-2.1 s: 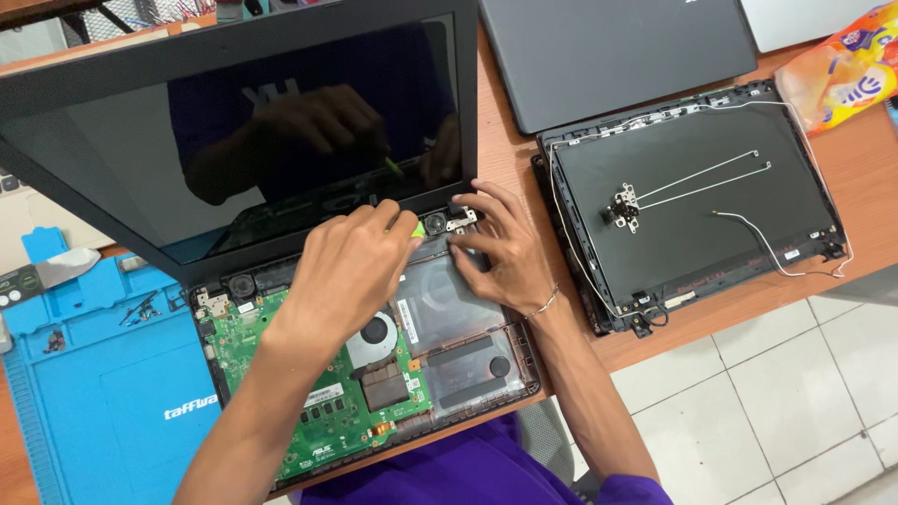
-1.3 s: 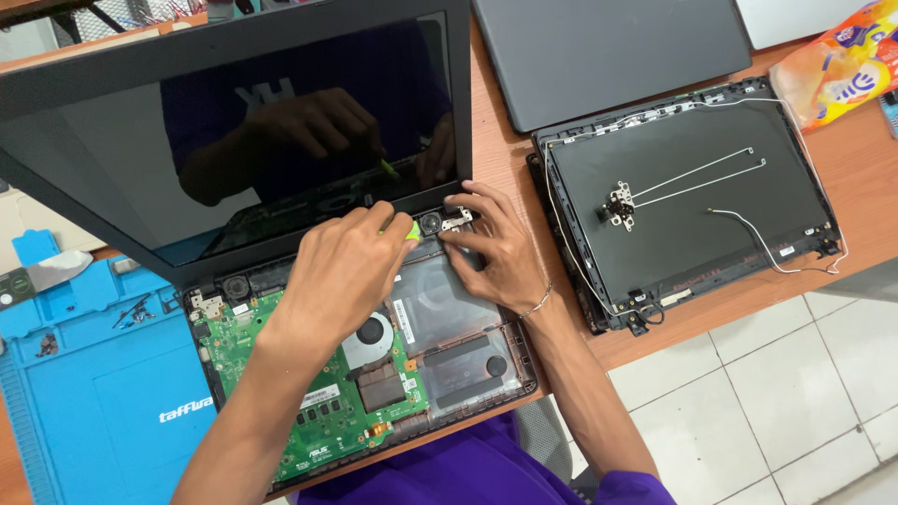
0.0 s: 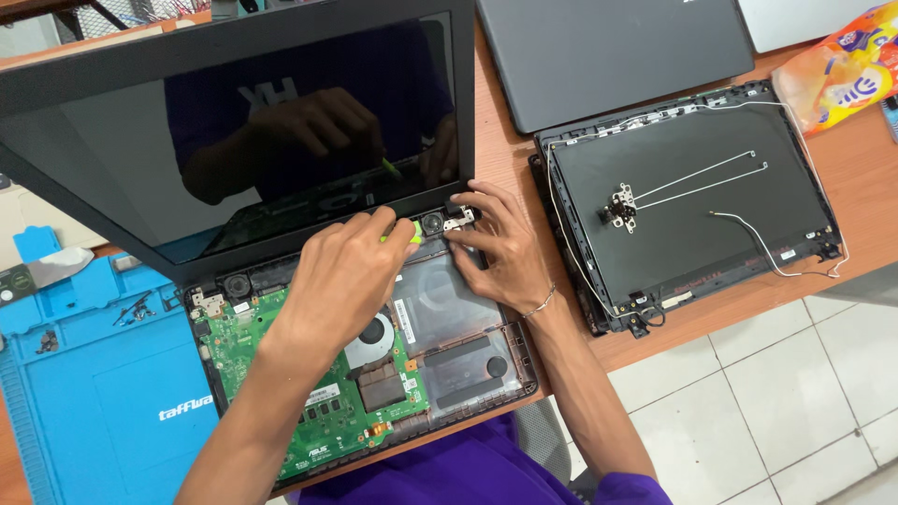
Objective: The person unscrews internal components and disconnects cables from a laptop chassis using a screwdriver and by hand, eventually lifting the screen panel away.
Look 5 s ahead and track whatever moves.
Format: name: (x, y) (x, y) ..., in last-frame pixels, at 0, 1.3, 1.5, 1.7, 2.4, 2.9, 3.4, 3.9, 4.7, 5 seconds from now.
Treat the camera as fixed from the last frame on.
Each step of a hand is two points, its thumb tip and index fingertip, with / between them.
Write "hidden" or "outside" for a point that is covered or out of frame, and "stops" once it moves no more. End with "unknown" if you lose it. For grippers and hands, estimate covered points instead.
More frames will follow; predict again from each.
lime green screwdriver: (414, 237) (410, 249) (407, 242) (408, 245) (409, 243) (405, 242) (406, 244) (406, 255) (389, 261) (328, 284)
left hand: (404, 246)/(394, 241) (407, 260)/(392, 254) (404, 252)/(388, 249) (405, 256)/(390, 250) (407, 255)/(390, 250) (405, 254)/(386, 250) (406, 255)/(387, 250) (405, 266)/(386, 259) (390, 270)/(370, 265) (329, 295)/(309, 287)
right hand: (457, 244)/(447, 235) (454, 248)/(445, 238) (453, 249)/(446, 237) (453, 250)/(444, 239) (451, 252)/(440, 239) (452, 248)/(445, 239) (450, 252)/(441, 240) (452, 253)/(443, 245) (441, 261)/(437, 241) (401, 277)/(391, 243)

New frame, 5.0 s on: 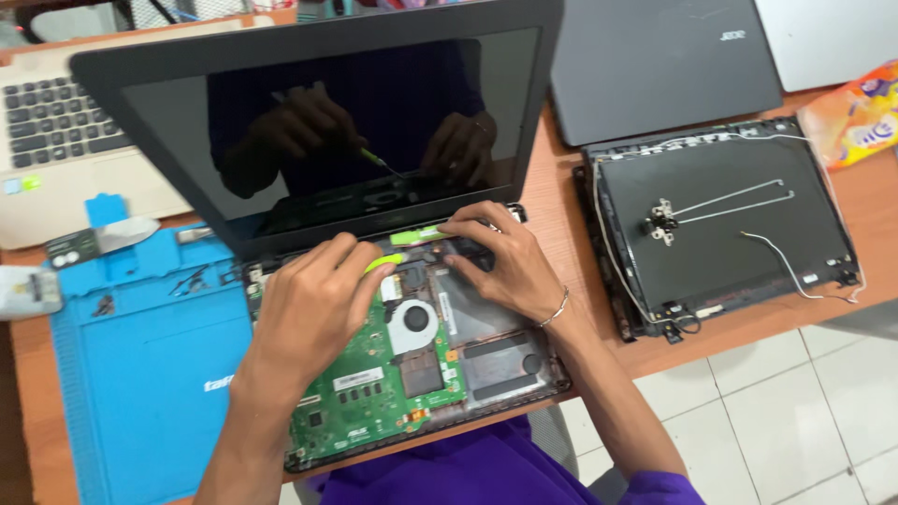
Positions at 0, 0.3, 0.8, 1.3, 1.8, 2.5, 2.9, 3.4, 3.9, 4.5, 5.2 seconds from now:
lime green screwdriver: (389, 261) (253, 307) (100, 358) (72, 348) (68, 352) (66, 355) (56, 364) (115, 342) (291, 302) (442, 259) (508, 227)
left hand: (388, 271)/(371, 262) (255, 314)/(244, 306) (89, 377)/(91, 363) (64, 370)/(64, 352) (58, 373)/(60, 355) (56, 379)/(59, 361) (48, 386)/(49, 367) (99, 360)/(104, 348) (290, 308)/(281, 301) (443, 267)/(431, 261) (505, 231)/(495, 224)
right hand: (448, 264)/(443, 230) (357, 281)/(342, 252) (222, 324)/(199, 304) (177, 323)/(112, 287) (178, 316)/(123, 288) (179, 314)/(136, 288) (186, 319)/(149, 286) (238, 311)/(252, 302) (412, 291)/(422, 287) (516, 259)/(527, 246) (515, 252)/(526, 228)

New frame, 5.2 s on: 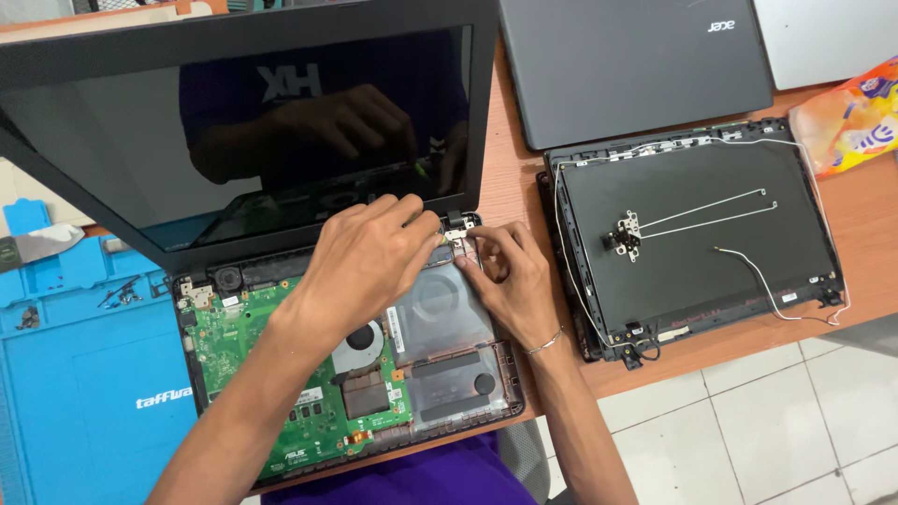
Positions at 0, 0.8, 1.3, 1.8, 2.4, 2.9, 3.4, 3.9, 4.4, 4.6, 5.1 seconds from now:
left hand: (434, 242)/(424, 235) (458, 233)/(460, 227) (469, 246)/(474, 230) (455, 237)/(465, 218) (468, 239)/(477, 222) (468, 233)/(472, 222) (463, 246)/(473, 231) (462, 241)/(462, 236) (455, 237)/(456, 229) stops

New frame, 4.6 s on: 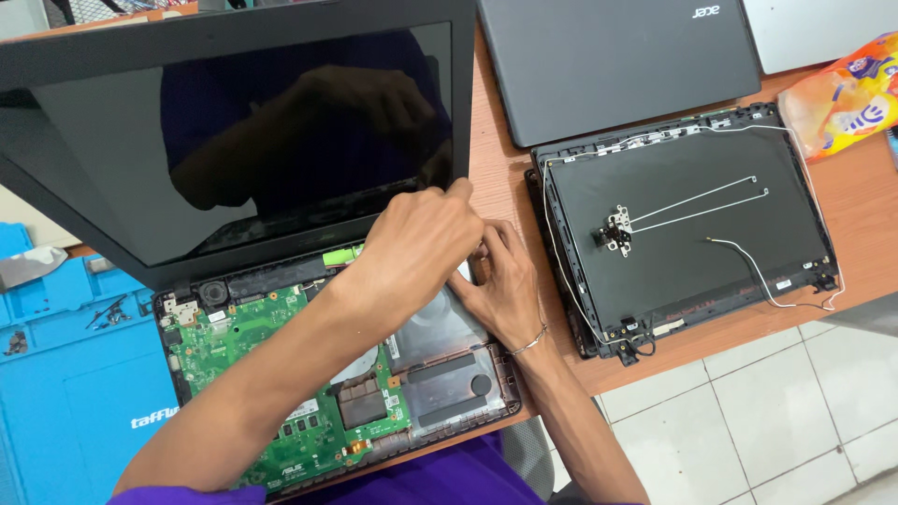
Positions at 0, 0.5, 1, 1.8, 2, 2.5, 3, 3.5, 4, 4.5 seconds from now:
lime green screwdriver: hidden hidden hidden hidden hidden hidden hidden hidden (206, 305) outside
left hand: (438, 243)/(445, 234) (442, 243)/(446, 230) (450, 247)/(454, 236) (455, 239)/(446, 234) (438, 245)/(452, 224) (425, 224)/(427, 219) (433, 238)/(419, 224) (395, 260)/(371, 250) (261, 290)/(235, 291) (78, 359)/(59, 360)
right hand: (446, 266)/(469, 232) (448, 267)/(468, 230) (449, 266)/(468, 225) (448, 262)/(472, 239) (447, 263)/(470, 238) (445, 265)/(461, 233) (445, 265)/(463, 232) (443, 270)/(462, 233) (419, 280)/(431, 239) (264, 318)/(255, 277)

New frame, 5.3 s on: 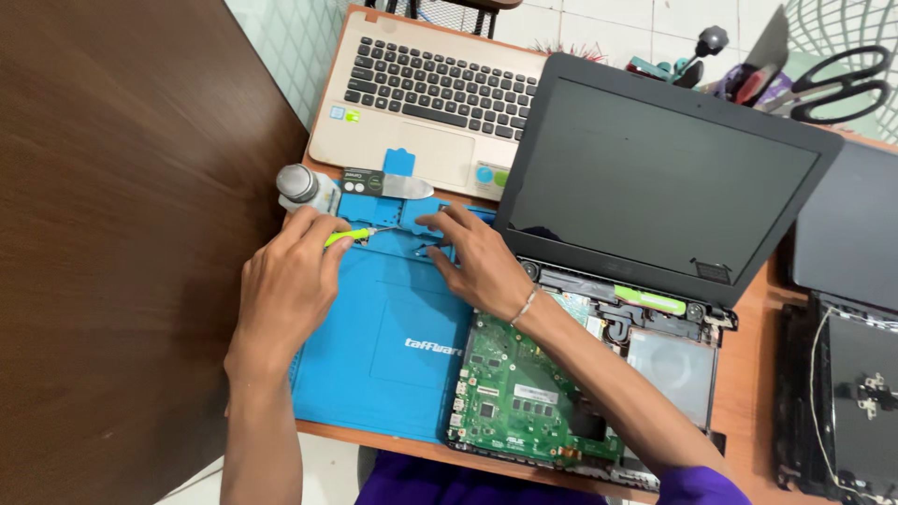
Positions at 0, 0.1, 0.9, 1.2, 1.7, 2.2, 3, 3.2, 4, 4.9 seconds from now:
lime green screwdriver: (352, 234) (350, 235) (340, 231) (334, 241) (371, 261) (391, 290) (383, 292) stops
left hand: (349, 237)/(342, 235) (344, 240)/(341, 237) (334, 235)/(332, 231) (331, 244)/(323, 238) (367, 268)/(359, 262) (388, 300)/(382, 290) (476, 231)/(478, 201) (497, 207)/(499, 178) (503, 208)/(506, 189) (502, 205)/(506, 187)
right hand: (429, 256)/(419, 223) (419, 247)/(410, 216) (399, 227)/(397, 218) (418, 234)/(404, 216) (483, 270)/(479, 251) (625, 297)/(627, 282) (769, 294)/(799, 271) (774, 275)/(765, 255) (750, 279)/(753, 256) (744, 276)/(754, 252)

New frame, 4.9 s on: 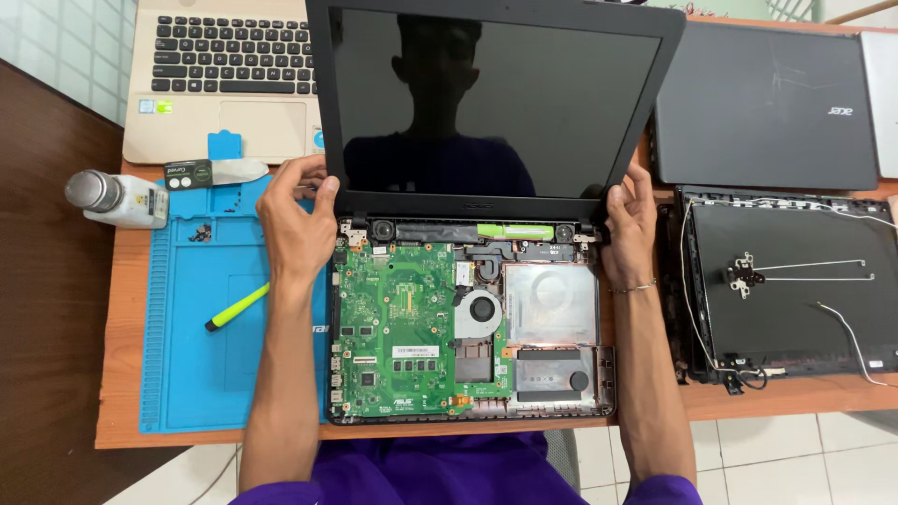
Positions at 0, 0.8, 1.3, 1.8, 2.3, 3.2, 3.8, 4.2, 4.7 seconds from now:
left hand: (333, 179)/(329, 159) (330, 182)/(324, 164) (334, 186)/(325, 169) (333, 190)/(325, 170) (340, 198)/(332, 170) (344, 201)/(331, 179) (343, 201)/(328, 177) (323, 206)/(305, 200) (380, 276)/(374, 247)
right hand: (609, 185)/(616, 158) (609, 186)/(613, 164) (608, 189)/(616, 174) (579, 199)/(611, 175) (578, 199)/(608, 176) (507, 226)/(504, 213) (582, 183)/(608, 163) (568, 184)/(609, 164) (566, 184)/(608, 165)

